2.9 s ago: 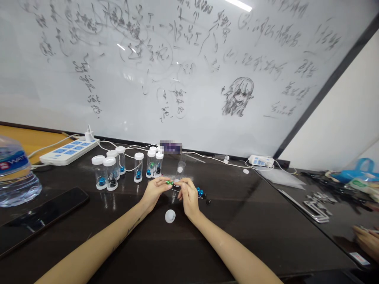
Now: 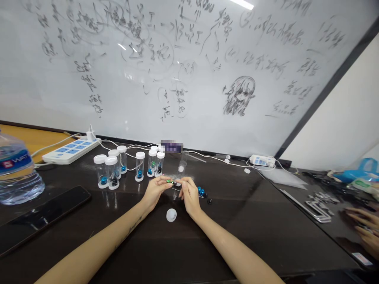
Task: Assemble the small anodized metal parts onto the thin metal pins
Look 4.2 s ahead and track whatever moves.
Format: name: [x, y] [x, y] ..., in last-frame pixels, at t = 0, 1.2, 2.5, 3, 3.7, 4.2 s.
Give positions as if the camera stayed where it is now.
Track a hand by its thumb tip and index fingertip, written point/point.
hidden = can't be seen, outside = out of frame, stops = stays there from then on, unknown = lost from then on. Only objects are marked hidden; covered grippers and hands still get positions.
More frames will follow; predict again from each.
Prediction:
left hand: [172, 185]/[171, 180] [172, 185]/[171, 180] [173, 187]/[171, 182] [173, 187]/[171, 182] [173, 194]/[171, 187] [173, 193]/[169, 186]
right hand: [184, 182]/[175, 181] [184, 183]/[175, 185] [178, 184]/[176, 192] [177, 185]/[176, 192] [179, 182]/[174, 191] [181, 183]/[174, 190]

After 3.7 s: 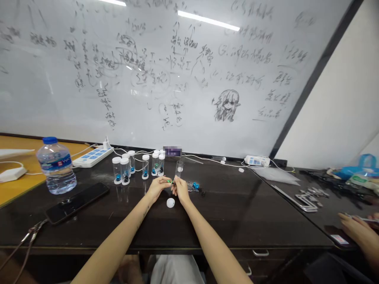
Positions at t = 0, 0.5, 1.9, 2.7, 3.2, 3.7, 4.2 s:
left hand: [171, 185]/[169, 180] [171, 185]/[168, 180] [166, 192]/[163, 192] [170, 190]/[171, 189] stops
right hand: [176, 176]/[172, 184] [177, 177]/[172, 184] [170, 183]/[171, 188] [172, 186]/[171, 189] [172, 188]/[171, 186] [171, 185]/[171, 185] [171, 182]/[171, 189]

